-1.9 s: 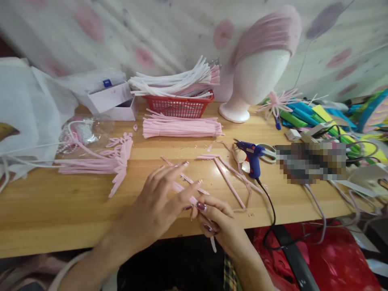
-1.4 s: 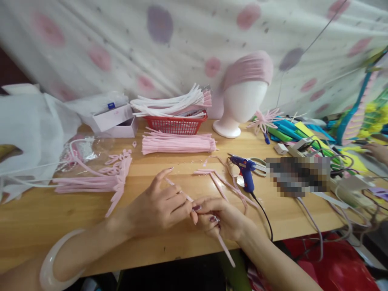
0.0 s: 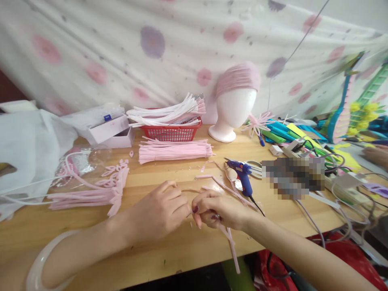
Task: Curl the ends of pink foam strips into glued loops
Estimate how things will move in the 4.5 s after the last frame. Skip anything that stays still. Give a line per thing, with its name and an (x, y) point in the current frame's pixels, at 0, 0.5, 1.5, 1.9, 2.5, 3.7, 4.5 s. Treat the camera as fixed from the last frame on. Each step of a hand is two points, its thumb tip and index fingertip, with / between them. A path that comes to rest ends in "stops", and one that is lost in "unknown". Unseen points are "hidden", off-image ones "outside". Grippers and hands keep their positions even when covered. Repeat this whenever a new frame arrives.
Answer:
pink fuzzy strip (first): (209, 217) (206, 191) (217, 230) (192, 217) (185, 220) (214, 181) (210, 183)
left hand: (184, 211)/(184, 216) (178, 186)/(180, 199) (173, 215)/(176, 220) (186, 216)/(187, 231) (182, 218)/(179, 228) (191, 161)/(192, 166) (191, 155)/(183, 164)
right hand: (197, 212)/(199, 221) (190, 184)/(191, 195) (190, 218)/(195, 236) (197, 220)/(195, 236) (194, 224)/(194, 232) (205, 173)/(201, 181) (198, 175)/(196, 188)

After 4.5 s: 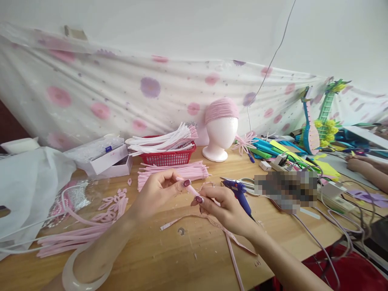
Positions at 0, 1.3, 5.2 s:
pink fuzzy strip (first): (209, 206) (212, 210) (196, 262)
left hand: (190, 181)/(183, 190) (176, 182)/(176, 186) (211, 229)/(200, 230)
right hand: (198, 199)/(197, 212) (200, 195)/(196, 207) (214, 220)/(211, 213)

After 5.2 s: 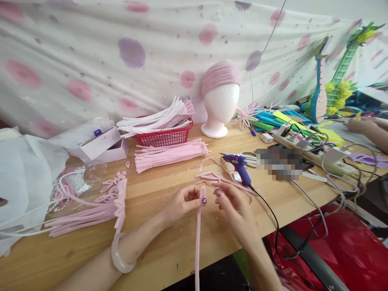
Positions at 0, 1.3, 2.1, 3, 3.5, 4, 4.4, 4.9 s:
pink fuzzy strip (first): (198, 230) (198, 233) (180, 217) (181, 216) (180, 220) (182, 221) (192, 222) (197, 225)
pink fuzzy strip with bent end: (217, 181) (217, 181) (217, 181) (217, 181) (220, 191) (230, 210) (231, 210) (215, 210)
left hand: (211, 201)/(201, 203) (208, 210)/(204, 206) (211, 207)/(206, 208) (206, 203)/(204, 205) (212, 209)/(206, 210) (211, 209)/(204, 209) (207, 196)/(204, 201) (209, 200)/(210, 208)
right hand: (214, 193)/(211, 187) (210, 192)/(212, 201) (207, 194)/(206, 203) (212, 191)/(211, 212) (216, 189)/(214, 205) (215, 191)/(217, 195) (224, 191)/(229, 196) (219, 186)/(220, 194)

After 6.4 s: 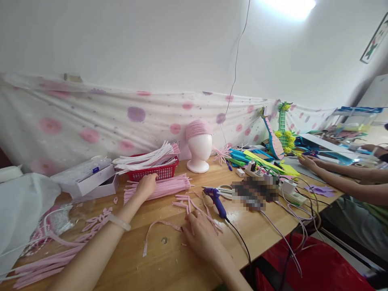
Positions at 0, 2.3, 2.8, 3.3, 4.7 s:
pink fuzzy strip (second): hidden hidden (173, 176) hidden (204, 228)
pink measuring tape: (191, 229) (192, 265) (192, 265) (192, 265) (202, 236)
left hand: (161, 180)/(160, 175) (161, 187)/(159, 181) (165, 183)/(163, 188) unknown
right hand: (187, 225)/(186, 224) (206, 208)/(196, 202) unknown

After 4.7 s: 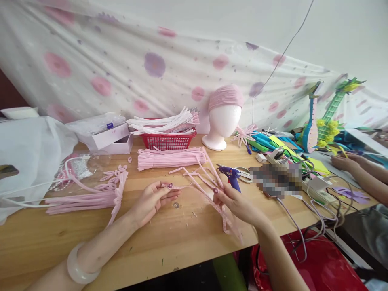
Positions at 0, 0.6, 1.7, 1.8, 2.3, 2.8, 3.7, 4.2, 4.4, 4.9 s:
pink fuzzy strip (second): (221, 206) (191, 205) (198, 211) (197, 215) (195, 221) (196, 217) (196, 212) (197, 215) stops
pink measuring tape: (223, 215) (211, 205) (207, 220) (211, 215) (208, 218) (210, 226) (210, 222) (208, 220) (208, 221) (207, 227)
left hand: (175, 186)/(171, 187) (175, 191)/(176, 190) (178, 191)/(177, 195) (179, 192)/(178, 197) (179, 194)/(179, 197) (176, 193)/(176, 192) (180, 195)/(179, 197) stops
right hand: (216, 189)/(220, 198) (193, 205)/(194, 220) (201, 210)/(208, 231) (196, 214)/(198, 231) (189, 211)/(184, 205) (186, 206)/(189, 206) (189, 206)/(184, 215) (192, 205)/(187, 211) (190, 205)/(187, 215) (186, 204)/(184, 214)

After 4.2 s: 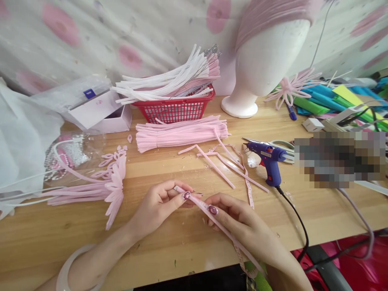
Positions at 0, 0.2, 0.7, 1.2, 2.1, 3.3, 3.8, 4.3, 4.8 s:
pink fuzzy strip (second): (218, 223) (217, 223) (215, 220) (225, 227) (225, 236) (221, 225) (219, 221) (222, 225) (223, 228)
pink measuring tape: (239, 251) (239, 250) (238, 257) (234, 263) (234, 268) (233, 261) (230, 259) (235, 271) (239, 273)
left hand: (191, 194)/(192, 193) (190, 196)/(192, 194) (191, 192)/(191, 191) (191, 197)/(192, 194) (191, 199)/(193, 197) (191, 198)/(193, 195) (192, 198)/(191, 188) (194, 203)/(180, 170) (179, 202)/(174, 196)
right hand: (210, 207)/(202, 211) (207, 207)/(203, 216) (201, 206)/(199, 213) (206, 208)/(205, 216) (207, 220)/(203, 221) (206, 210)/(205, 219) (205, 206)/(204, 216) (207, 209)/(204, 216) (209, 214)/(205, 220)

